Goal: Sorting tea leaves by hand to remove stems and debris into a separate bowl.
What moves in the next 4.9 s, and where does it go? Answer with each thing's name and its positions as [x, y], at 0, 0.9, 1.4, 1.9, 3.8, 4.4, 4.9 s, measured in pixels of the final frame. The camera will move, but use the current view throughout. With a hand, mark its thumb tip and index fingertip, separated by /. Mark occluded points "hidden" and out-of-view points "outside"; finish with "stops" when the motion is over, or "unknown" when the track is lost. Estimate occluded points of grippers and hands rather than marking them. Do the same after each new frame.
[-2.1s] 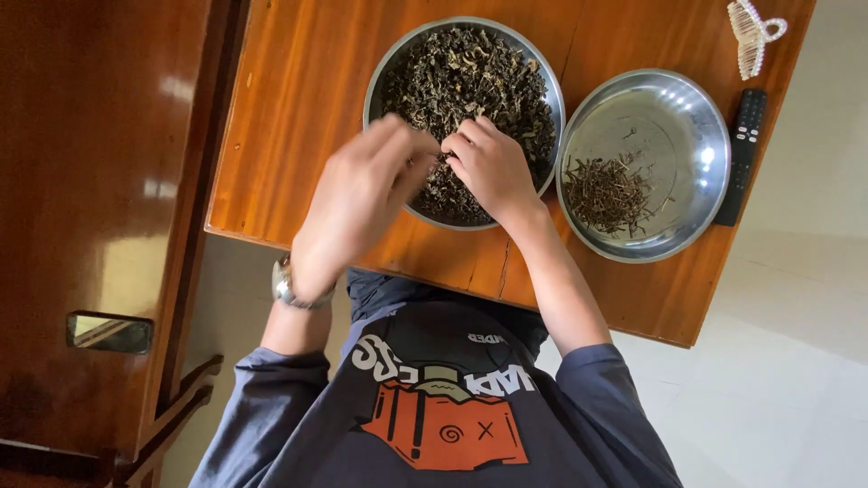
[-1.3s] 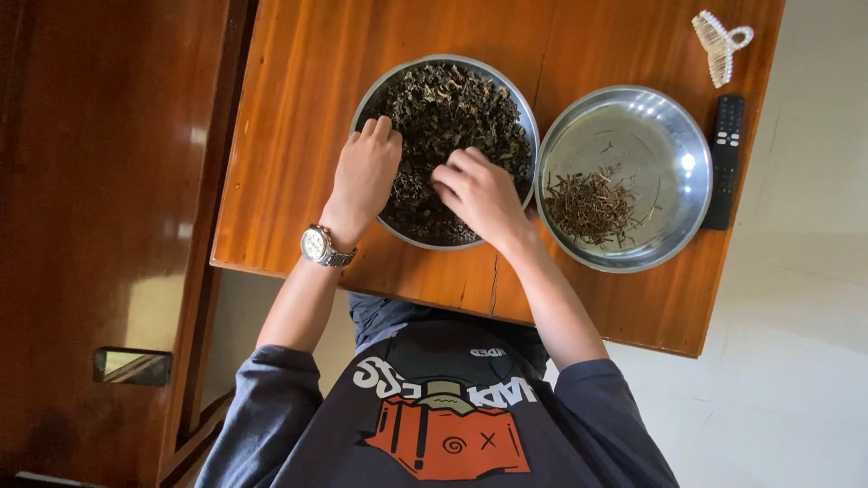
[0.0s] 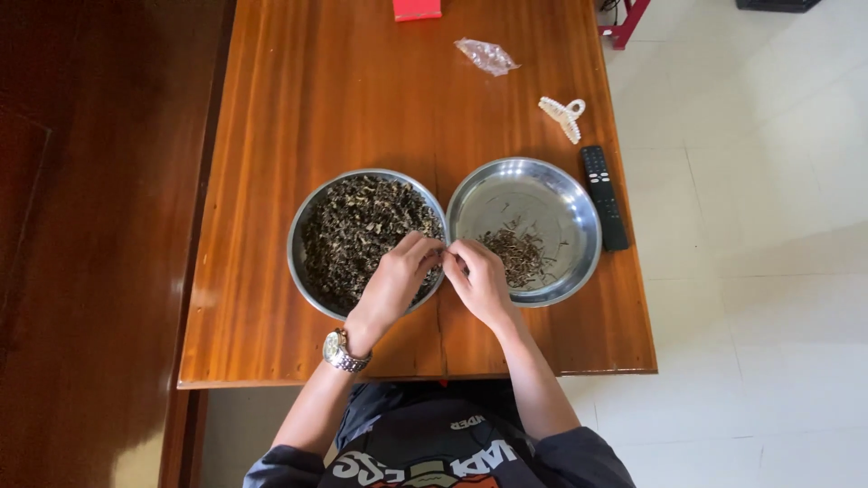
left hand: [438, 256]/[443, 246] [513, 260]/[509, 249] [517, 254]/[514, 255] [515, 258]/[520, 263] [507, 301]/[544, 294] [549, 274]/[543, 273] [414, 278]/[408, 262]
right hand: [446, 250]/[449, 267] [523, 453]/outside [631, 446]/[618, 435] unknown

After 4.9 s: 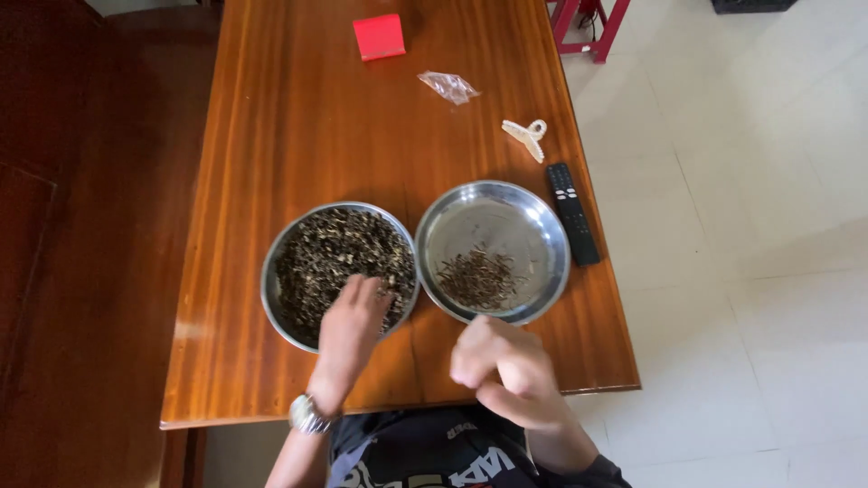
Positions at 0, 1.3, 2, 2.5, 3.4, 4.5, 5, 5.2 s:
left hand: [393, 303]/[387, 288] [339, 314]/[335, 295] [342, 309]/[337, 311] [345, 311]/[341, 299] [343, 305]/[325, 282] [335, 288]/[327, 272] [331, 283]/[326, 270] [327, 279]/[329, 266]
right hand: [471, 387]/[465, 385] [362, 304]/[348, 289] [355, 297]/[352, 293] [358, 296]/[356, 292] [355, 296]/[350, 276] [349, 287]/[344, 275] [348, 283]/[340, 271] [347, 281]/[336, 270]

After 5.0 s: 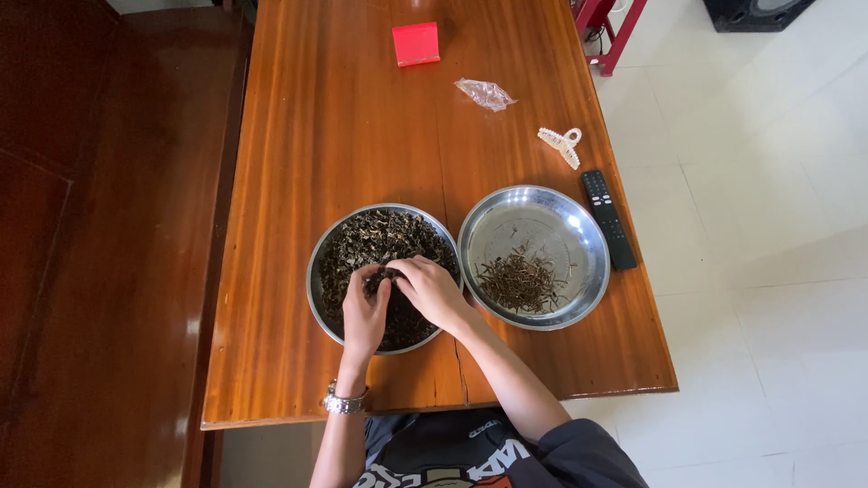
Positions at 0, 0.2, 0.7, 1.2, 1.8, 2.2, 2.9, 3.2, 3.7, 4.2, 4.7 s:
handful of dried tea leaves: [378, 278] [383, 275] [383, 276] [380, 273] [386, 279] [383, 278] [382, 279] [380, 279] [381, 278] [376, 260] [377, 261]
left hand: [383, 277]/[377, 265] [381, 273]/[380, 261] [358, 276]/[376, 260] [363, 274]/[380, 256] [367, 278]/[379, 260] [368, 280]/[377, 263] [364, 280]/[374, 264] [363, 281]/[373, 264] [364, 279]/[374, 263] [354, 260]/[373, 241] [344, 275]/[370, 247]
right hand: [397, 278]/[388, 267] [396, 276]/[385, 265] [398, 272]/[384, 256] [396, 282]/[392, 277] [396, 284]/[399, 283] [395, 287]/[399, 286] [394, 283]/[395, 284] [404, 282]/[399, 284] [514, 264]/[518, 264] [515, 254]/[520, 254] [386, 270]/[388, 263]

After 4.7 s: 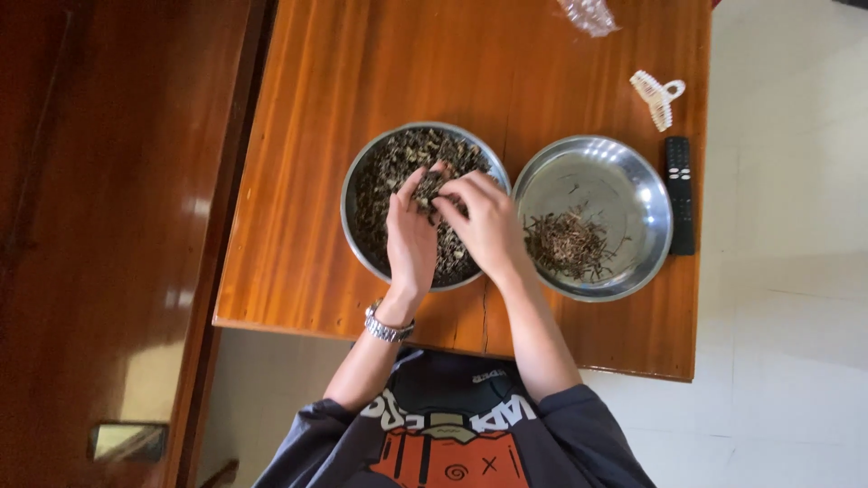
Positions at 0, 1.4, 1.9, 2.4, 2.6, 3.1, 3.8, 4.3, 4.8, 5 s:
handful of dried tea leaves: [430, 191] [426, 202] [417, 218] hidden hidden hidden hidden hidden hidden hidden
left hand: [392, 199]/[423, 173] [428, 212]/[419, 186] [431, 207]/[435, 208] [425, 204]/[431, 209] [426, 206]/[431, 208] [434, 209]/[436, 211] [431, 210]/[435, 216] [430, 211]/[431, 215] [435, 211]/[434, 219] [441, 214]/[436, 221]
right hand: [436, 202]/[440, 195] [437, 216]/[435, 215] [438, 216]/[439, 216] [436, 209]/[438, 208] [438, 211]/[439, 210] [443, 214]/[443, 215] [450, 216]/[448, 217] [517, 221]/[512, 215] [573, 222]/[573, 218] [504, 219]/[500, 212]

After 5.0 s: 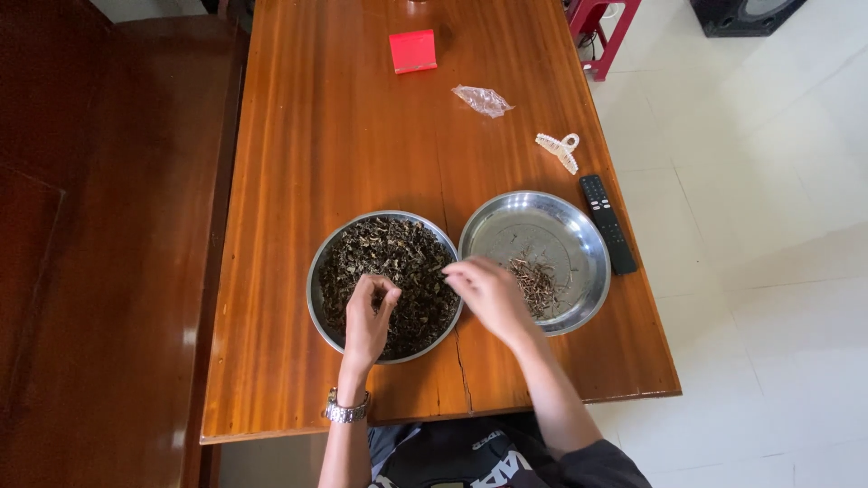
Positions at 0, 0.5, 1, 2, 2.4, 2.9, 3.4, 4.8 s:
left hand: [396, 284]/[394, 292] [393, 288]/[392, 293] [393, 287]/[395, 284] [400, 303]/[396, 292] [397, 296]/[392, 292] [395, 295]/[390, 297] [392, 295]/[383, 292] [410, 304]/[397, 302]
right hand: [453, 275]/[448, 271] [401, 287]/[398, 290] [410, 281]/[412, 289] [520, 259]/[526, 278] [477, 274]/[483, 281] [429, 295]/[429, 281] [417, 290]/[415, 278] [450, 287]/[448, 288]

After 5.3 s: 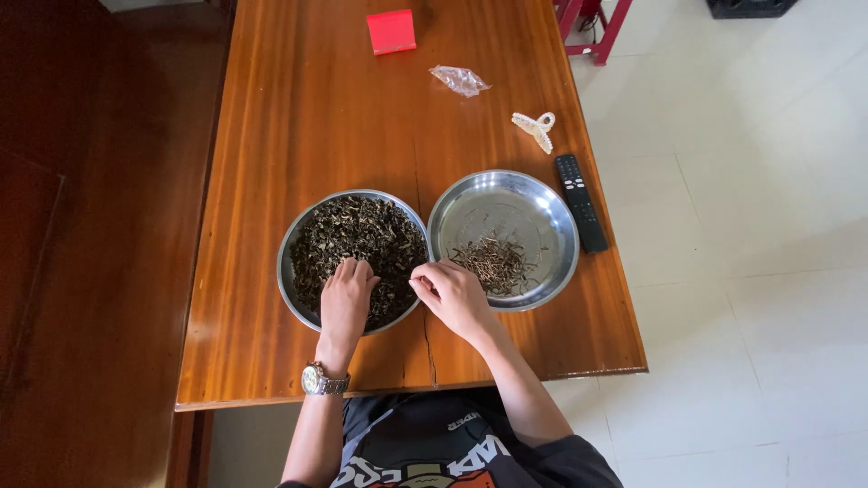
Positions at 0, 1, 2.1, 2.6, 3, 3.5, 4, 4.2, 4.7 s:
left hand: [380, 279]/[367, 282] [374, 280]/[366, 280] [343, 287]/[336, 277] [316, 271]/[319, 263] [349, 284]/[343, 275] [354, 281]/[340, 278] [341, 280]/[338, 278] [336, 279]/[337, 278] [360, 283]/[359, 282]
right hand: [413, 280]/[412, 279] [373, 272]/[379, 274] [494, 238]/[498, 238] [381, 279]/[376, 275] [371, 282]/[366, 277] [367, 282]/[365, 276] stops

